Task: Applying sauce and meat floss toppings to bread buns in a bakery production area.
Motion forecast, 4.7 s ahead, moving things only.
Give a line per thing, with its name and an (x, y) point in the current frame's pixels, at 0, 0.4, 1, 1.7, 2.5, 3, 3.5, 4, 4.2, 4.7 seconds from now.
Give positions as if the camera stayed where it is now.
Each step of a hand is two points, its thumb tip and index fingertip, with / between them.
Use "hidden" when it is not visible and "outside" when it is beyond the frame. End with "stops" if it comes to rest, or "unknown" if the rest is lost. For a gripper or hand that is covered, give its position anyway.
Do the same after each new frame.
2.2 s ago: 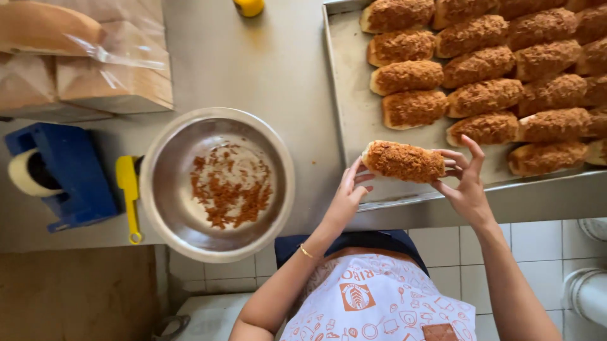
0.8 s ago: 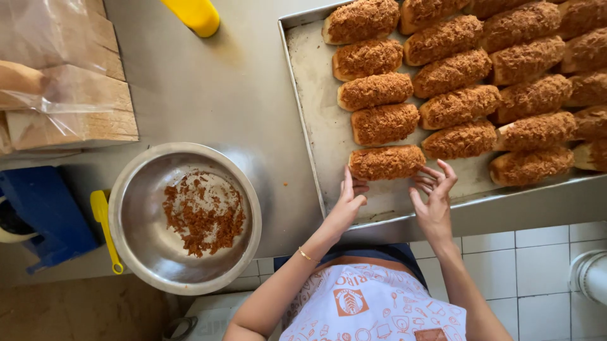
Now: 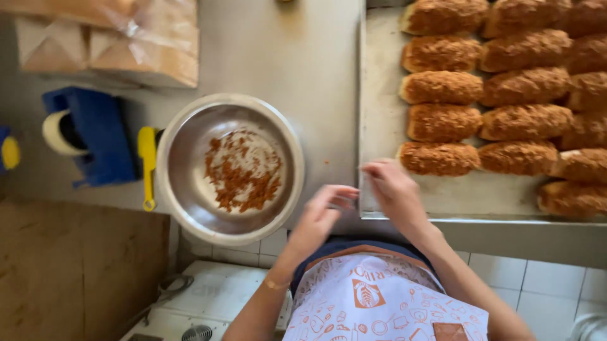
golden oblong bread bun: (83, 9) (83, 9) (83, 9) (83, 9) (127, 50) (134, 36) (248, 72) (185, 192) (191, 213) (206, 195)
yellow squeeze bottle: outside outside outside outside outside outside outside outside outside (284, 4)
clear plastic bun bag: (157, 4) (157, 4) (157, 4) outside outside outside outside stops
left hand: (337, 216)/(356, 190) (198, 211)/(183, 186) (150, 172)/(116, 151) (120, 70)/(68, 23) (128, 77)/(76, 30) (133, 78)/(77, 29) (145, 113)/(140, 97) (170, 195)/(202, 171) (173, 209)/(215, 187) (186, 187)/(217, 171)
right hand: (374, 179)/(368, 168) (315, 163)/(306, 156) (247, 56)/(238, 30) (213, 21)/(206, 14) (188, 76)/(161, 19) (178, 58)/outside (300, 108)/(309, 73) (311, 41)/(288, 55) (332, 13)/(295, 17) outside

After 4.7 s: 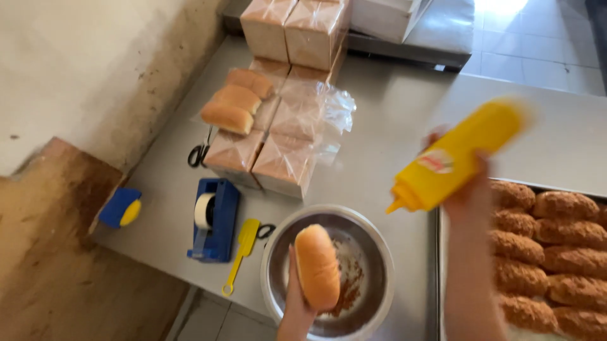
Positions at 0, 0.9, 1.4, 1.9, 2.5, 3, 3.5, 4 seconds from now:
golden oblong bread bun: (318, 267) (335, 257) (340, 259) (346, 268) (342, 274) (336, 266) (337, 261) (327, 259)
yellow squeeze bottle: (457, 156) (447, 224) (439, 250) (447, 242) (433, 209) (423, 239) (434, 250) (433, 197)
left hand: (289, 254)/(307, 247) (323, 224)/(350, 228) (328, 234)/(357, 232) (332, 239)/(357, 235) (333, 248)/(358, 239) (326, 240)/(356, 237) (324, 236)/(356, 231) (312, 233)/(346, 225)
right hand: (480, 153)/(458, 132) (443, 213)/(441, 189) (438, 244)/(445, 215) (467, 248)/(469, 220) (440, 209)/(483, 187) (436, 235)/(465, 217) (455, 250)/(467, 215) (457, 183)/(440, 175)

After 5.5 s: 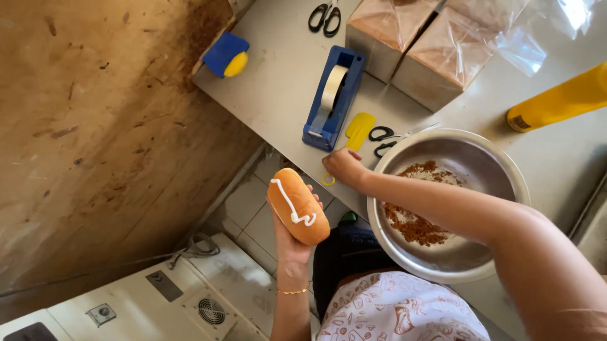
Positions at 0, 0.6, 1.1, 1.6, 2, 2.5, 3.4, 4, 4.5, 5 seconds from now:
golden oblong bread bun: (298, 206) (347, 198) (355, 207) (354, 209) (352, 208) (351, 196) (346, 199) (351, 191) (353, 200) (347, 208)
yellow plastic spatula: (353, 142) (417, 175) (417, 180) (402, 208) (391, 211) (389, 226) (394, 243) (388, 231) (408, 211) (442, 166)
left hand: (263, 196)/(299, 185) (312, 173)/(348, 171) (331, 180)/(358, 181) (327, 185)/(361, 181) (326, 185)/(357, 178) (324, 167)/(360, 176) (320, 177)/(352, 178) (329, 168)/(355, 173) (329, 171)/(364, 178) (327, 179)/(358, 186)
right hand: (336, 163)/(336, 159) (429, 221)/(406, 194) (428, 201)/(424, 191) (438, 214)/(419, 202) (430, 215)/(407, 203) (424, 225)/(399, 214) (429, 237)/(403, 223) (413, 220)/(394, 215) (424, 206)/(427, 200) (452, 168)/(455, 165)

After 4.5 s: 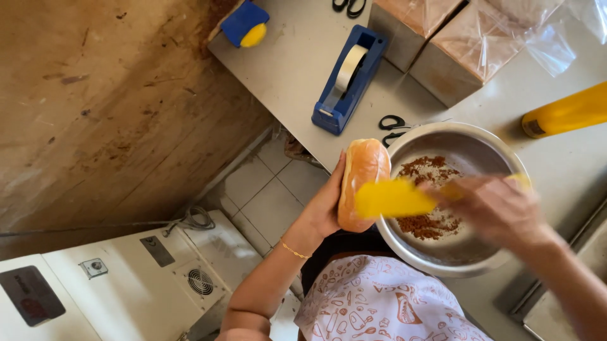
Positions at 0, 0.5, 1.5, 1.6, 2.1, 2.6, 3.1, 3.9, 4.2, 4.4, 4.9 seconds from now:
golden oblong bread bun: (364, 184) (357, 192) (357, 190) (362, 181) (363, 190) (363, 202) (366, 181) (358, 181) (354, 182) (365, 176) (368, 193)
yellow plastic spatula: (422, 196) (464, 152) (459, 179) (407, 211) (398, 217) (421, 193) (406, 202) (438, 189) (443, 164) (409, 197) (402, 188)
left hand: (343, 152)/(377, 164) (340, 160)/(370, 172) (367, 190)/(383, 167) (373, 180)/(389, 161) (364, 179)/(383, 173) (356, 177)/(378, 186) (356, 155)/(381, 171) (359, 154)/(384, 166) (355, 158)/(379, 168) (362, 155)/(384, 165) (358, 172)/(378, 179)
right hand: (435, 198)/(438, 193) (470, 162)/(473, 160) (472, 181)/(463, 176) (430, 208)/(422, 203) (417, 214)/(416, 199) (442, 189)/(434, 186) (427, 196)/(412, 196) (449, 179)/(460, 183) (452, 175)/(448, 165) (430, 192)/(429, 179) (431, 181)/(429, 177)

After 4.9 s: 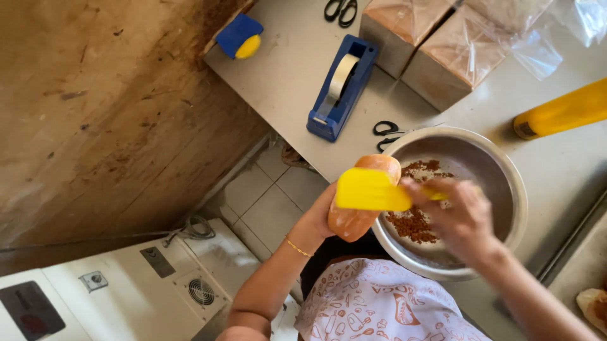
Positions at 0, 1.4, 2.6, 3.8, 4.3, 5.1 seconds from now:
golden oblong bread bun: (364, 198) (321, 167) (342, 203) (348, 205) (408, 200) (416, 205)
yellow plastic spatula: (398, 192) (413, 187) (385, 118) stops
loose brown meat floss: (414, 216) (414, 216) (403, 207) (403, 216) (446, 181) (437, 189)
left hand: (354, 177)/(374, 184) (305, 160)/(315, 151) (328, 180)/(359, 176) (331, 181)/(349, 188) (389, 173)/(409, 181) (399, 174)/(418, 186)
right hand: (427, 185)/(424, 181) (431, 210)/(418, 200) (416, 213)/(404, 201) (413, 215)/(407, 208) (445, 197)/(431, 172) (434, 203)/(433, 190)

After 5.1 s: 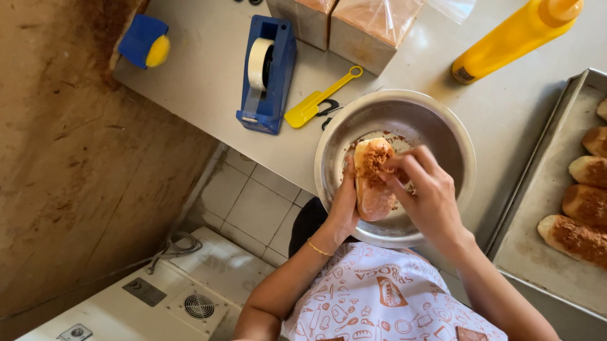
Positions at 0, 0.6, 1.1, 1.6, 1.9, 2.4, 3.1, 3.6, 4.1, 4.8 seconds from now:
golden oblong bread bun: (374, 179) (377, 184) (375, 182) (373, 186) (355, 173) (350, 169) (352, 166) (367, 168) (366, 167) (372, 170)
loose brown meat floss: (381, 163) (383, 169) (382, 163) (406, 185) (385, 189) (374, 216) (379, 212) (381, 162) (375, 169) (374, 176)
left hand: (347, 153)/(374, 158) (351, 155)/(378, 161) (349, 153)/(375, 161) (352, 156)/(379, 163) (333, 147)/(358, 151) (329, 145)/(352, 148) (331, 141)/(354, 145) (341, 146)/(365, 151) (340, 146)/(365, 147) (342, 148)/(369, 152)
right hand: (384, 177)/(380, 164) (397, 162)/(389, 159) (380, 173)/(394, 150) (393, 152)/(406, 122) (401, 183)/(379, 166) (392, 203)/(366, 199) (385, 206)/(373, 199) (385, 173)/(383, 162) (382, 173)/(372, 166) (376, 176)/(372, 175)

